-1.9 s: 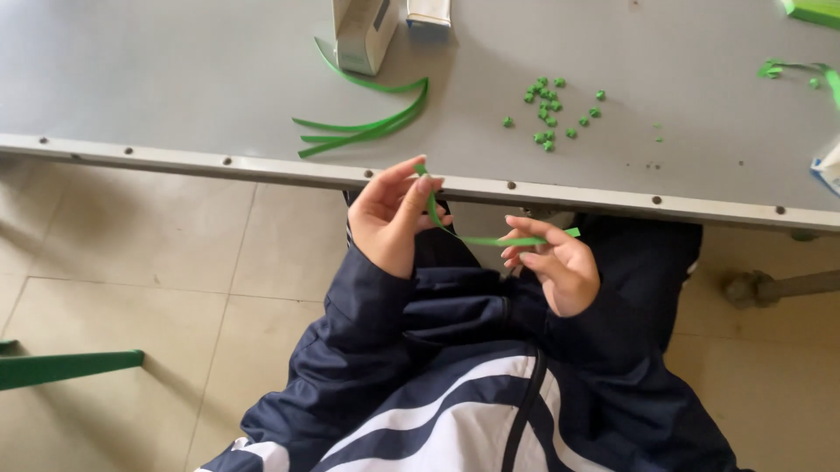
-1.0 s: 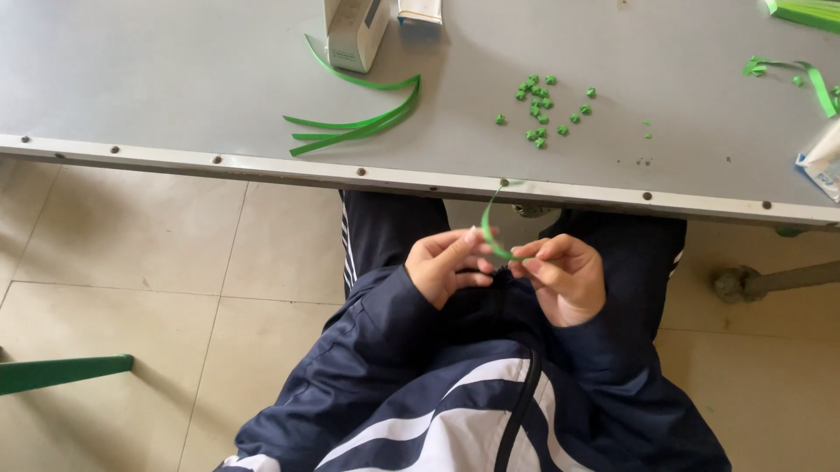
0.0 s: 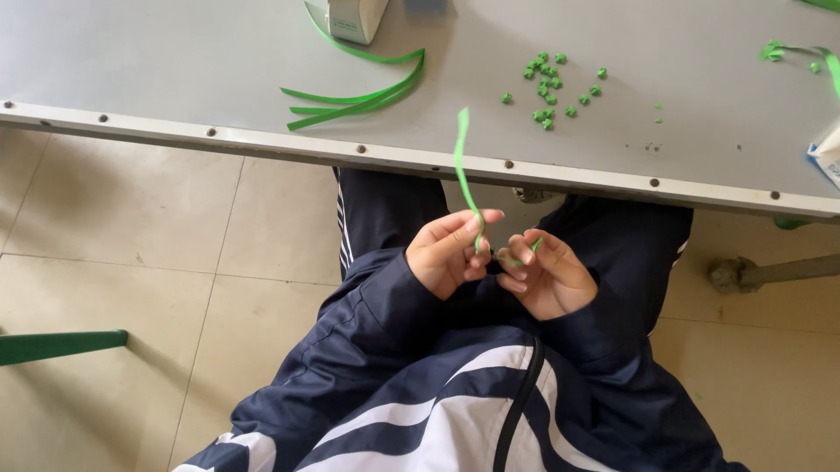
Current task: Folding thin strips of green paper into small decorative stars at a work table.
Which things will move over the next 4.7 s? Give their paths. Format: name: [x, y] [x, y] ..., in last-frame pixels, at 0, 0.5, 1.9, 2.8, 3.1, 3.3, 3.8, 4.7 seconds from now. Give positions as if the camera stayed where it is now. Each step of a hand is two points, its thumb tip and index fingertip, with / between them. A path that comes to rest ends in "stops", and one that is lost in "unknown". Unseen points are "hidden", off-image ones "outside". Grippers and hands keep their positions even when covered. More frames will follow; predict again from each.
green paper strip: [476, 220] [502, 235] [521, 236] [518, 241] [521, 241] [525, 242] [525, 246] [523, 251]
left hand: [476, 220]/[494, 215] [487, 247]/[487, 235] [482, 230]/[483, 232] [497, 260]/[510, 229] [489, 257]/[503, 232] [487, 254]/[496, 232] [493, 241]/[494, 237] [482, 258]/[480, 254]
right hand: [535, 245]/[525, 234] [499, 255]/[520, 224] [505, 241]/[506, 236] [499, 251]/[505, 235] [501, 251]/[509, 237] [501, 249]/[509, 239] [494, 250]/[501, 239] [490, 254]/[497, 245]

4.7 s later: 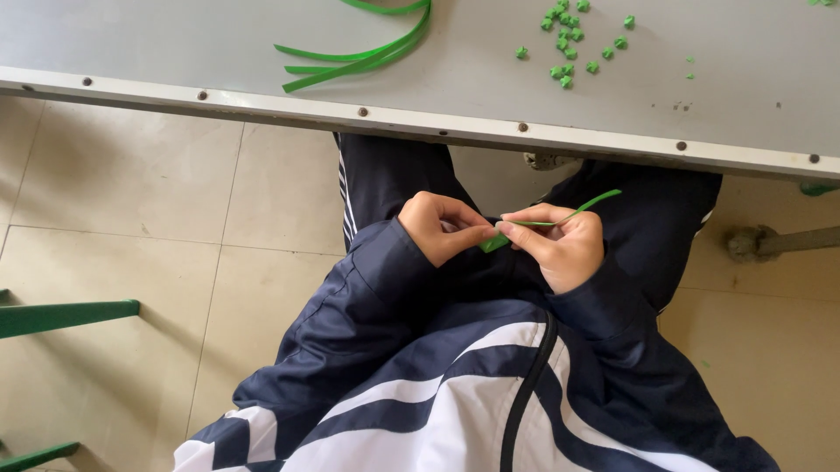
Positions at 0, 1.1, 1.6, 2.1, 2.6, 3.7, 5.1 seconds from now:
green paper strip: [535, 224] [537, 199] [544, 192] [555, 186] [549, 180] [495, 210] [479, 200]
left hand: [491, 232]/[489, 227] [489, 244]/[488, 245] [488, 244]/[488, 245] [488, 237]/[488, 235] [490, 240]/[488, 237] [483, 244]/[482, 238] [480, 220]/[478, 213]
right hand: [500, 228]/[507, 218] [507, 212]/[514, 210] [512, 197]/[519, 195] [523, 187]/[529, 183] [521, 188]/[528, 179] [492, 229]/[494, 230] [493, 223]/[495, 212]

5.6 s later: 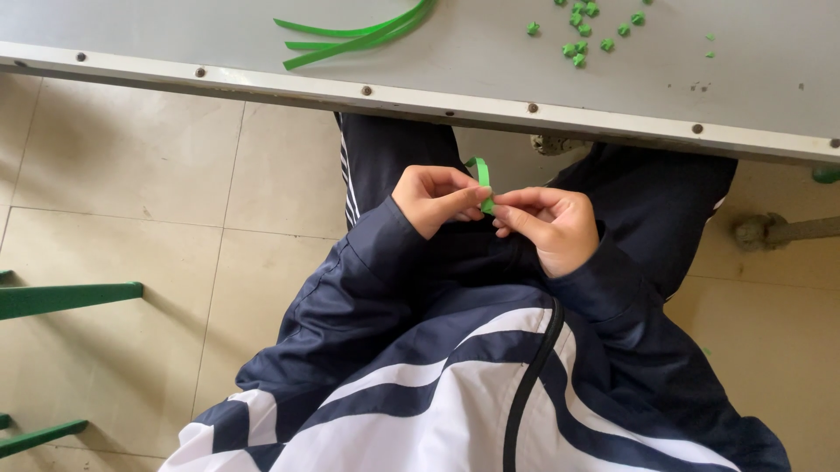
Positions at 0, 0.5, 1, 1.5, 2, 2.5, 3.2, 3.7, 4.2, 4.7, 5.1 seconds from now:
left hand: [488, 192]/[485, 191] [492, 205]/[487, 191] [490, 192]/[487, 190] [487, 200]/[485, 197] [477, 212]/[480, 211] [491, 225]/[492, 219] [493, 209]/[490, 199] [498, 197]/[495, 185] [511, 200]/[507, 188] [502, 202]/[502, 187] [505, 209]/[501, 196]
right hand: [498, 210]/[500, 198] [500, 207]/[502, 198] [499, 206]/[502, 195] [498, 220]/[499, 193] [491, 229]/[493, 200] [490, 205]/[489, 200] [509, 190]/[501, 181] [512, 204]/[506, 196] [506, 208]/[507, 197] [505, 208]/[510, 199] [507, 207]/[510, 204]

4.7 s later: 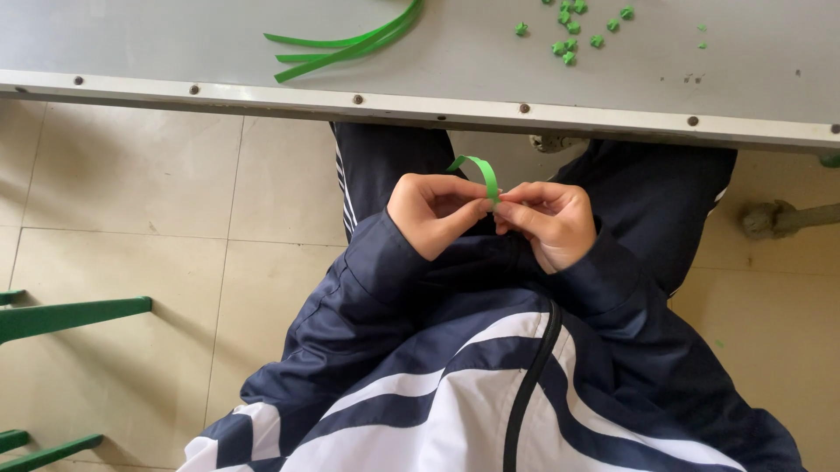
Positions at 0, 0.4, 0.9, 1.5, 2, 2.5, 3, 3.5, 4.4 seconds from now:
green paper strip: [490, 181] [489, 181] [499, 176] [507, 252] [524, 252] [525, 255] [527, 260] stops

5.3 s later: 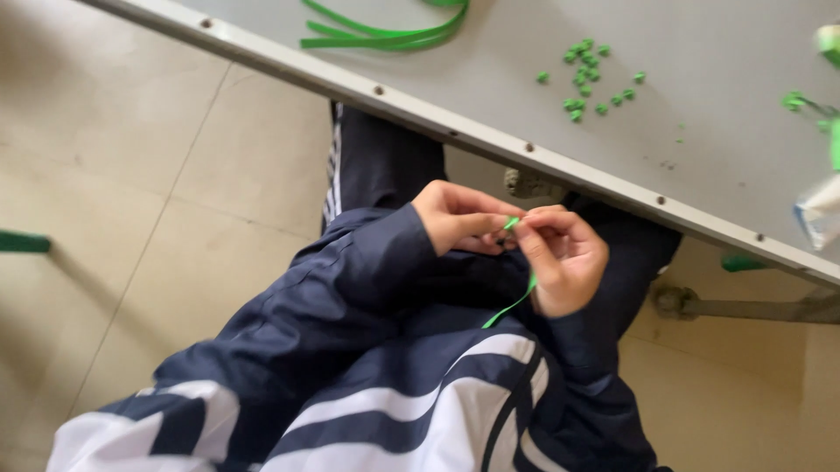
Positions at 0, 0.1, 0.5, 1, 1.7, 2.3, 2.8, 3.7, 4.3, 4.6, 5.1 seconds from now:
green paper strip: [530, 285] [525, 282] [517, 267] [522, 270] [517, 272] [525, 279] [527, 276] [531, 284] [522, 292] stops
left hand: [506, 226]/[516, 210] [506, 229]/[519, 212] [512, 221]/[516, 204] [520, 220]/[520, 209] [514, 217]/[510, 214] [519, 224]/[514, 214] [512, 218]/[509, 209] [521, 236]/[520, 222] [503, 213]/[498, 213] [505, 216]/[500, 210] [512, 224]/[511, 220]
right hand: [519, 224]/[530, 223] [518, 224]/[528, 224] [517, 221]/[528, 217] [516, 221]/[525, 217] [519, 224]/[528, 221] [515, 225]/[524, 219] [513, 226]/[514, 222] [511, 229]/[525, 225] [503, 235]/[510, 227] [505, 233]/[508, 230] [510, 228]/[520, 226]

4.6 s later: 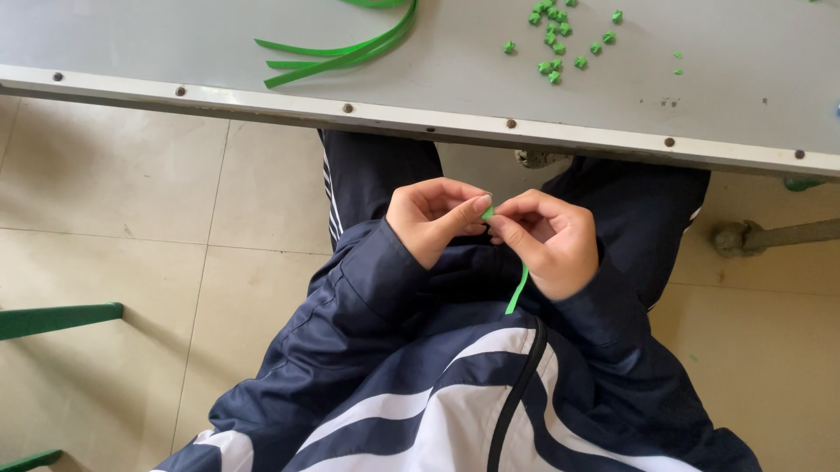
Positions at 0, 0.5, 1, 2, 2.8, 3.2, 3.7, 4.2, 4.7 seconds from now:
green paper strip: [524, 273] [525, 268] [524, 258] [524, 266] [523, 268] [530, 288] [483, 212] stops
left hand: [489, 199]/[486, 194] [496, 207]/[497, 202] [487, 198]/[489, 191] [497, 244]/[498, 215] [497, 210]/[492, 200] [490, 212]/[487, 211] [479, 201]/[480, 202] [481, 206]/[480, 199] [482, 212]/[487, 201]
right hand: [493, 217]/[495, 213] [498, 210]/[509, 206] [494, 214]/[501, 208] [503, 246]/[496, 232] [487, 222]/[499, 216] [482, 227]/[493, 217] [489, 221]/[495, 209] [492, 220]/[492, 216] [495, 219]/[490, 221]

